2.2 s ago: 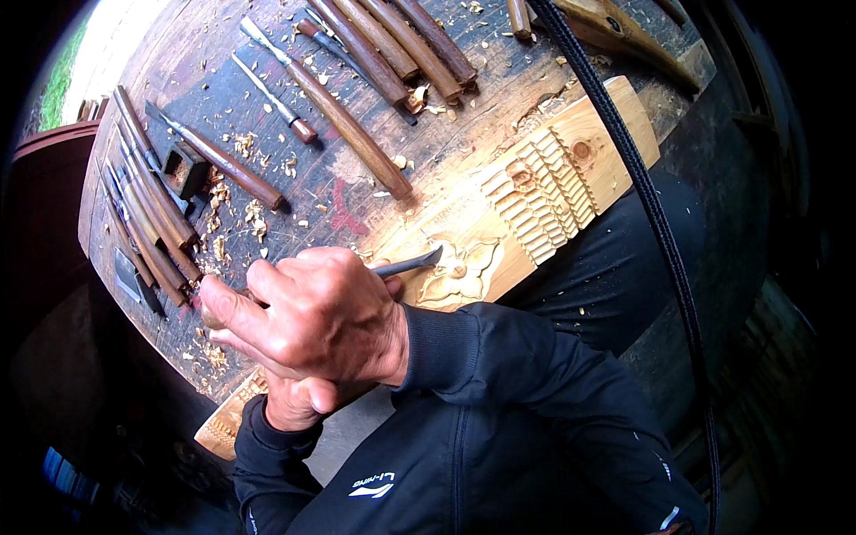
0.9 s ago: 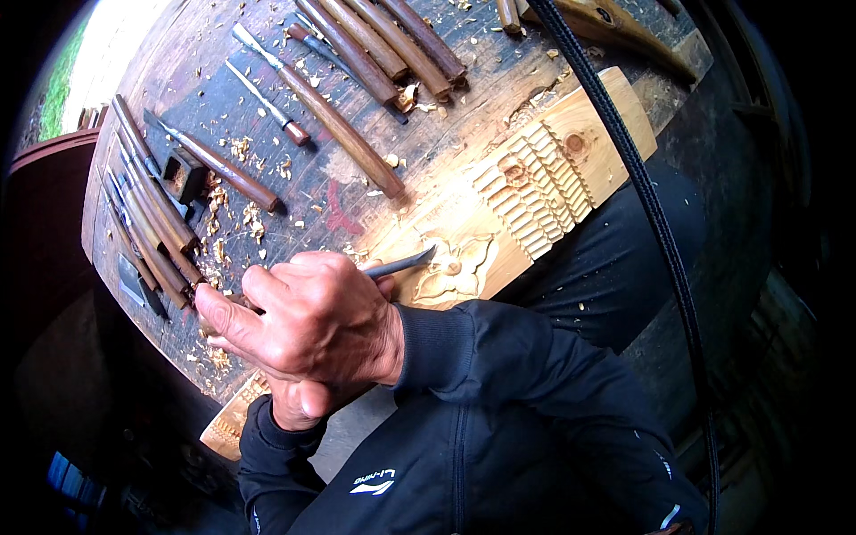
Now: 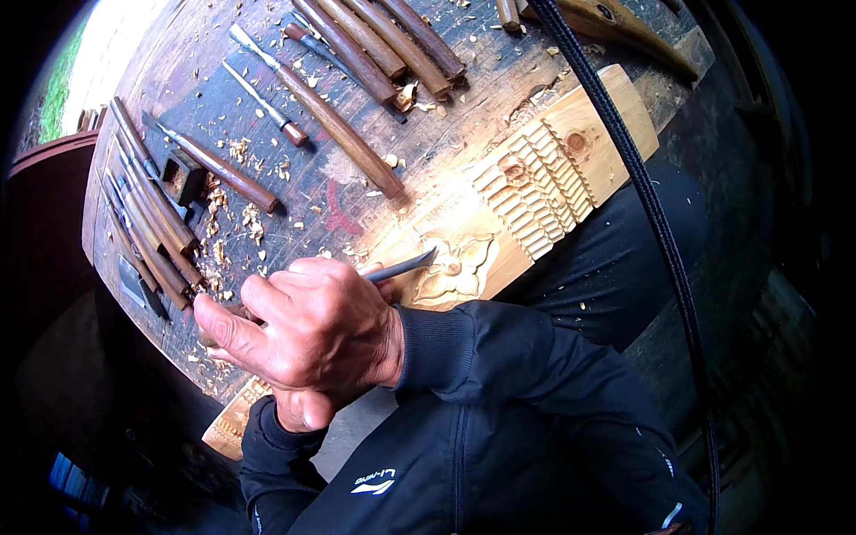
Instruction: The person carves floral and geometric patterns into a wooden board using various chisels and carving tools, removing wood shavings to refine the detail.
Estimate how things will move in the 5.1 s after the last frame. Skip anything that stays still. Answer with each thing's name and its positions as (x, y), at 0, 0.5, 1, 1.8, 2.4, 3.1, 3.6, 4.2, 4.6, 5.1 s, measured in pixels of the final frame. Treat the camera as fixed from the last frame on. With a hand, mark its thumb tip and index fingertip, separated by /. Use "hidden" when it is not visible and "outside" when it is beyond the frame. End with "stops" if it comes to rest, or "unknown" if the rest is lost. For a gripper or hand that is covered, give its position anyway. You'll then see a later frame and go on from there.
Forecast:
wooden-handled carving chisel: (380, 274) (384, 273) (383, 276) (395, 278) (384, 277) (391, 275) (424, 352) (409, 337) (404, 328) (406, 326)
left hand: (297, 421)/(295, 269) (269, 470)/(262, 320) (263, 482)/(248, 334) (266, 490)/(238, 342) (299, 383)/(274, 220) (255, 531)/(207, 424) (270, 346)/(299, 310) (290, 362)/(317, 320) (298, 372)/(325, 327) (301, 375)/(327, 325)
right hand: (246, 362)/(210, 295) (250, 405)/(213, 289) (235, 382)/(205, 306) (251, 427)/(199, 313) (260, 445)/(202, 315) (252, 434)/(203, 304) (284, 424)/(235, 333) (332, 489)/(268, 386) (313, 447)/(264, 397) (311, 435)/(264, 394)

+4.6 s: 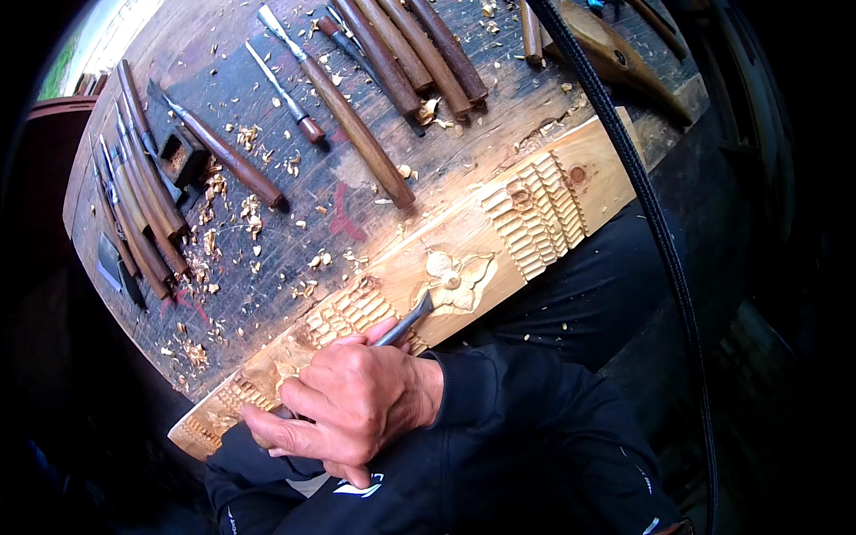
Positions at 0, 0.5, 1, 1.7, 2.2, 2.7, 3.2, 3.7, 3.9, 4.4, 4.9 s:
wooden-handled carving chisel: (389, 337) (392, 335) (387, 339) (387, 337) (393, 336) (391, 338) (412, 369) (467, 379) (436, 309) (388, 288) (383, 284)
left hand: (277, 375)/(303, 331) (281, 379)/(306, 329) (282, 380)/(309, 324) (287, 379)/(314, 317) (291, 380)/(321, 310) (296, 381)/(328, 303) (299, 380)/(331, 291) (298, 404)/(324, 281) (294, 407)/(321, 277) (357, 450)/(345, 252) (377, 423)/(349, 271)
right hand: (298, 454)/(250, 400) (296, 441)/(251, 396) (289, 442)/(247, 410) (284, 436)/(246, 404) (289, 443)/(245, 401) (290, 454)/(242, 409) (305, 444)/(263, 403) (313, 443)/(292, 402) (266, 406)/(220, 282) (254, 367)/(192, 297) (257, 379)/(191, 308)

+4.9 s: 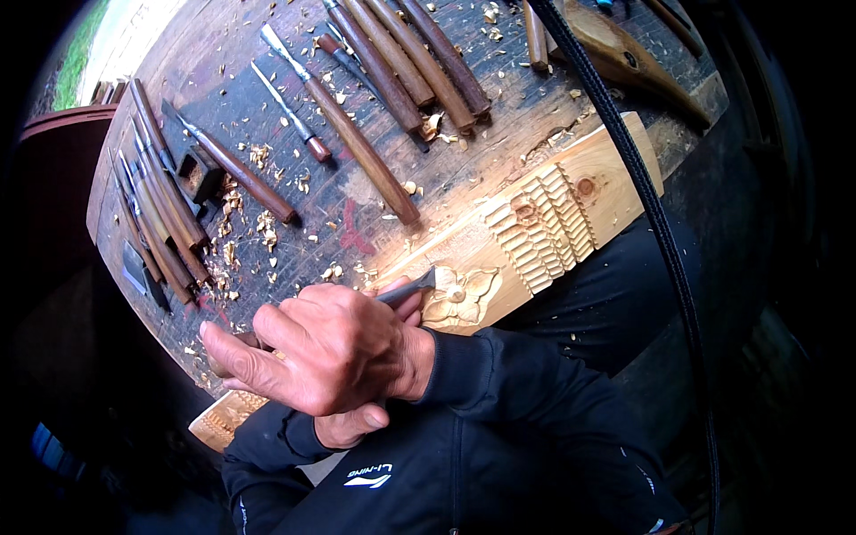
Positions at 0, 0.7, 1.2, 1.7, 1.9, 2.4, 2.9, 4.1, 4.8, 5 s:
left hand: (379, 427)/(360, 281) (383, 422)/(363, 280) (377, 422)/(365, 283) (376, 421)/(367, 276) (368, 419)/(369, 282) (349, 415)/(371, 285) (324, 412)/(303, 309) (348, 403)/(318, 298) (354, 411)/(329, 299) (357, 408)/(334, 301)
right hand: (270, 383)/(209, 320) (251, 368)/(211, 319) (267, 379)/(213, 322) (264, 374)/(213, 314) (251, 349)/(215, 306) (255, 336)/(219, 294) (254, 338)/(218, 295) (263, 334)/(231, 283) (265, 336)/(228, 280) (264, 329)/(230, 274)

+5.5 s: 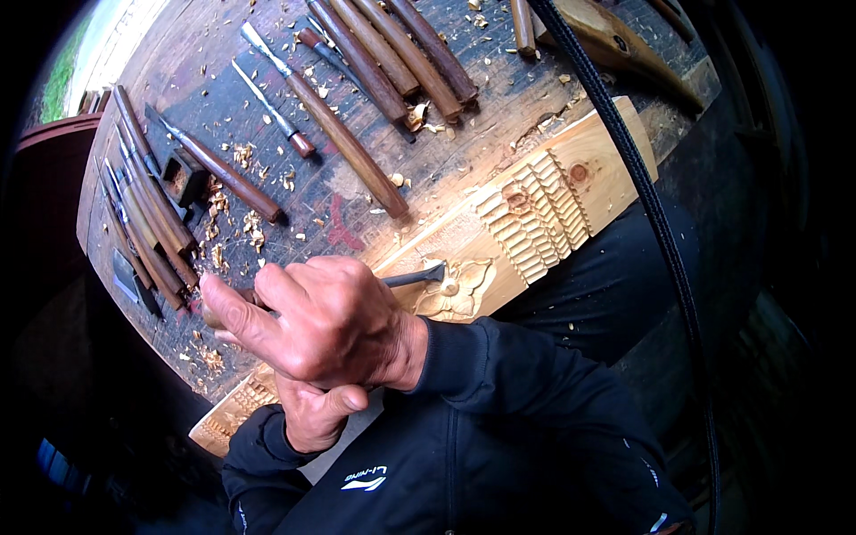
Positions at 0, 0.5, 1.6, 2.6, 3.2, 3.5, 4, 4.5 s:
wooden-handled carving chisel: (396, 281) (400, 286) (399, 285) (399, 290) (459, 350) (622, 369) (472, 326) (476, 276)
left hand: (354, 407)/(328, 296) (351, 411)/(325, 297) (347, 422)/(322, 304) (348, 424)/(309, 301) (396, 427)/(369, 324) (479, 468)/(499, 456) (594, 393)/(622, 326) (573, 405)/(601, 307)
right hand: (256, 330)/(221, 275) (260, 331)/(218, 271) (250, 340)/(204, 276) (256, 361)/(201, 287) (284, 376)/(263, 320) (649, 367)/(677, 298) (641, 334)/(626, 308) (566, 358)/(571, 332)

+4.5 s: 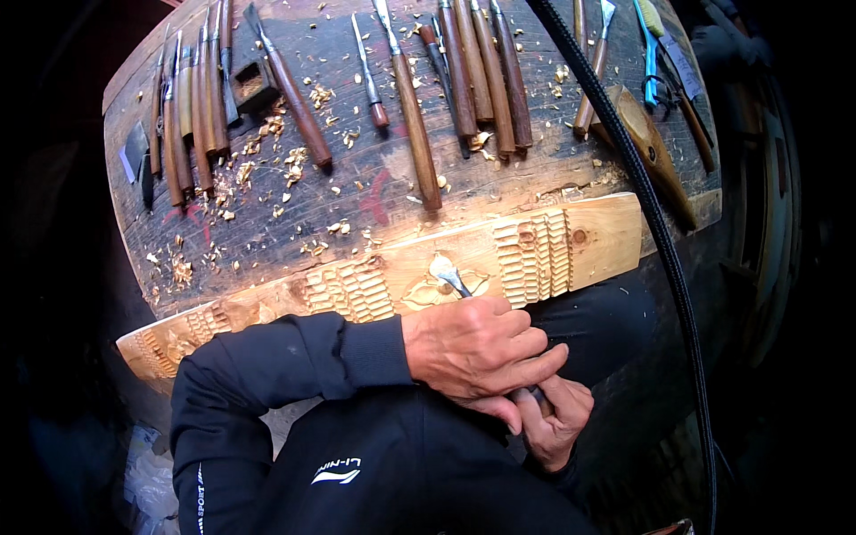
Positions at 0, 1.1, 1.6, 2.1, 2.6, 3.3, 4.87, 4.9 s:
wooden-handled carving chisel: (463, 290) (458, 276) (460, 275) (454, 271) (468, 328) (491, 296) stops
left hand: (513, 428)/(563, 349) (521, 427)/(528, 357) (526, 419)/(514, 359) (535, 408)/(526, 346) (540, 387)/(574, 365) (567, 365)/(596, 340) stops
right hand: (514, 389)/(525, 367) (505, 383)/(513, 369) (504, 385)/(510, 365) (507, 369)/(515, 354) (542, 395)/(548, 391) (575, 369)/(579, 364) stops

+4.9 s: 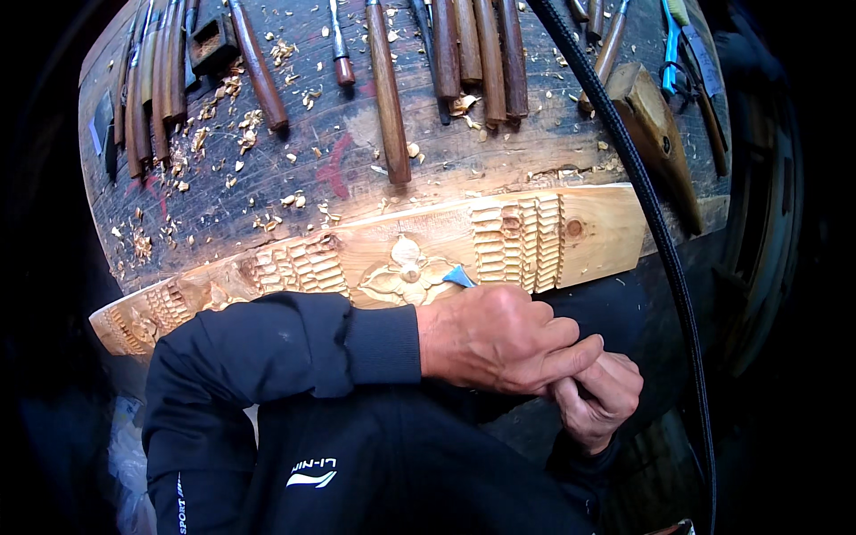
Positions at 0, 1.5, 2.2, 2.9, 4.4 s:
left hand: (545, 373)/(588, 341) (556, 360)/(590, 318) (568, 349)/(602, 301) (568, 347)/(602, 289) (562, 362)/(603, 312)
right hand: (558, 368)/(559, 363) (558, 352)/(561, 345) (567, 339)/(570, 333) (573, 332)/(572, 328) (574, 345)/(577, 347)

